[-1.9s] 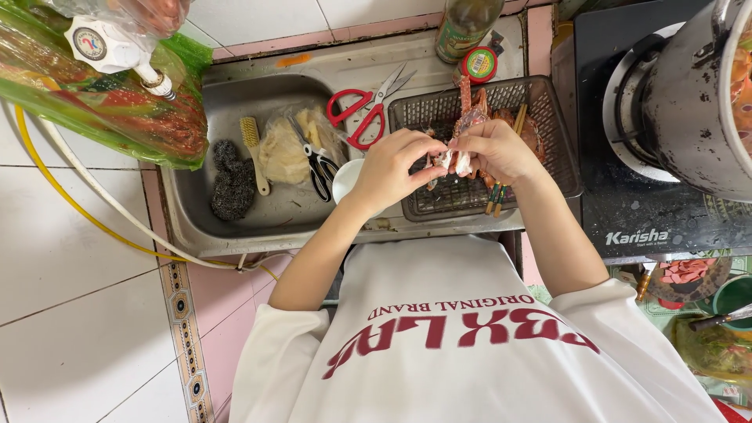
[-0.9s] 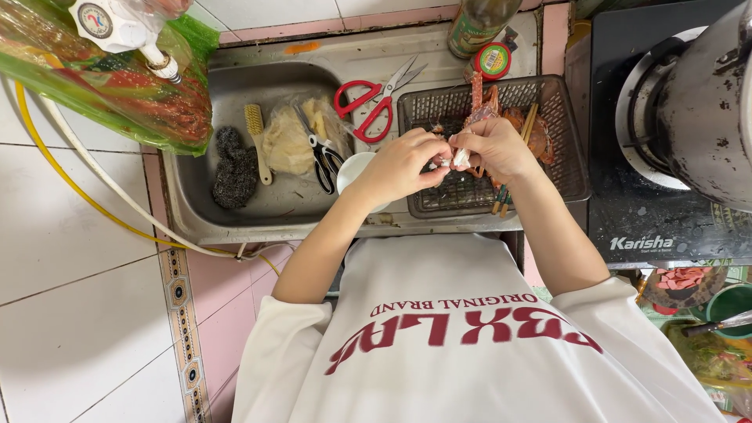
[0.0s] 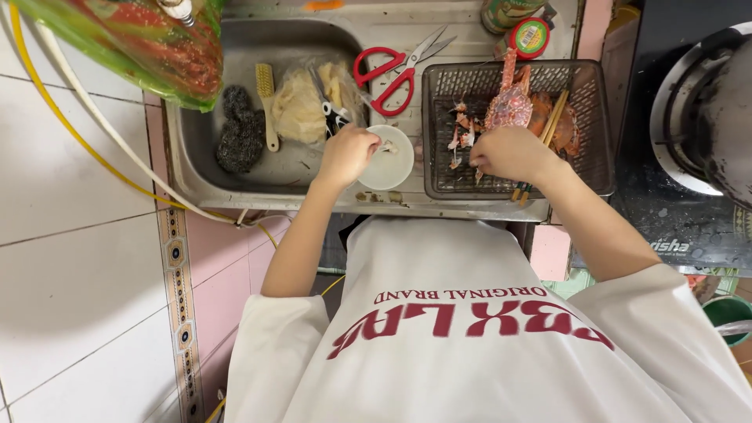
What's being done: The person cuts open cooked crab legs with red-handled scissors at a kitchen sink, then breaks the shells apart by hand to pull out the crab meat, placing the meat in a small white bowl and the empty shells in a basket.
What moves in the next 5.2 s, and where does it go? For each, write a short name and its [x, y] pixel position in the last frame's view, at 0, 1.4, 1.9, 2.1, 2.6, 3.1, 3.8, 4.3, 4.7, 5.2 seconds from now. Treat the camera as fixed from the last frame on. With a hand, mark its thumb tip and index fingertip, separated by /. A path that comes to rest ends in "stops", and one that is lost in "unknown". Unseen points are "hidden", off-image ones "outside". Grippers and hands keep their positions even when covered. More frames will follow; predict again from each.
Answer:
small crab leg piece: [479, 172] [478, 127] [475, 128] [475, 123] [472, 123] [469, 125] hidden hidden hidden hidden
crab piece with white meat: hidden hidden hidden hidden hidden hidden [491, 131] [496, 133] [511, 122] [517, 111]
left hand: [374, 147]/[378, 146] [475, 140]/[471, 126] [478, 134]/[471, 126] [476, 129]/[465, 114] [469, 125]/[468, 114] [408, 127]/[413, 116] [383, 150]/[386, 138] [411, 146]/[414, 128] [496, 143]/[497, 123] [507, 132]/[506, 115]
right hand: [481, 167]/[477, 161] [492, 125]/[490, 121] [487, 132]/[488, 125] [486, 133]/[489, 125] [483, 129]/[487, 120] [481, 129]/[488, 124] [496, 136]/[489, 122] [503, 139]/[503, 122] [509, 139]/[515, 104] [510, 125]/[508, 110]

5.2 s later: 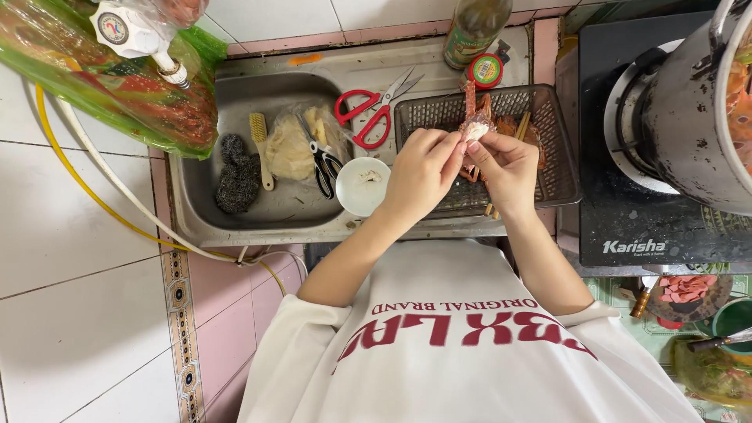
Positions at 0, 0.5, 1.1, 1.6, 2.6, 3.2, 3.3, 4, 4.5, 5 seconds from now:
crab piece with white meat: [474, 132] [467, 140] [472, 142] [420, 156] [379, 164] [388, 162] [389, 161] [385, 171] [391, 153] [388, 154]
white crab meat chunk: hidden hidden [440, 135] [398, 163] [357, 178] [358, 175] [359, 174] [359, 171] stops
left hand: [465, 150]/[462, 136] [458, 144]/[455, 135] [429, 139]/[440, 137] [388, 166]/[395, 163] [359, 196]/[348, 162] [359, 185]/[354, 169] [360, 184]/[356, 170] [374, 179]/[368, 165] [365, 175]/[360, 168] [359, 175]/[354, 162]
right hand: [471, 145]/[468, 132] [469, 145]/[464, 134] [473, 147]/[462, 133] [411, 162]/[404, 160] [373, 172]/[367, 170] [376, 172]/[373, 170] [376, 171]/[374, 169] [369, 181]/[366, 179] [379, 161]/[379, 157] [379, 164]/[374, 163]

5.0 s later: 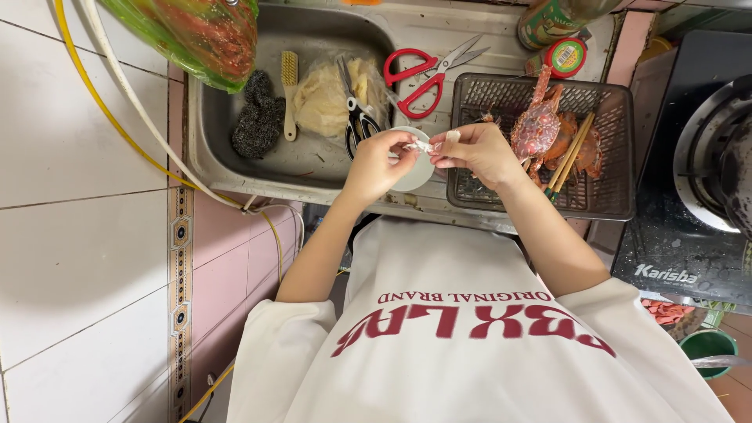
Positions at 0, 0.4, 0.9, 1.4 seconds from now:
white crab meat chunk: [422, 146] [414, 140] [418, 143] [395, 138]
left hand: [416, 153]/[414, 137] [424, 148]/[416, 132] [425, 144]/[422, 135] [401, 137]/[402, 128]

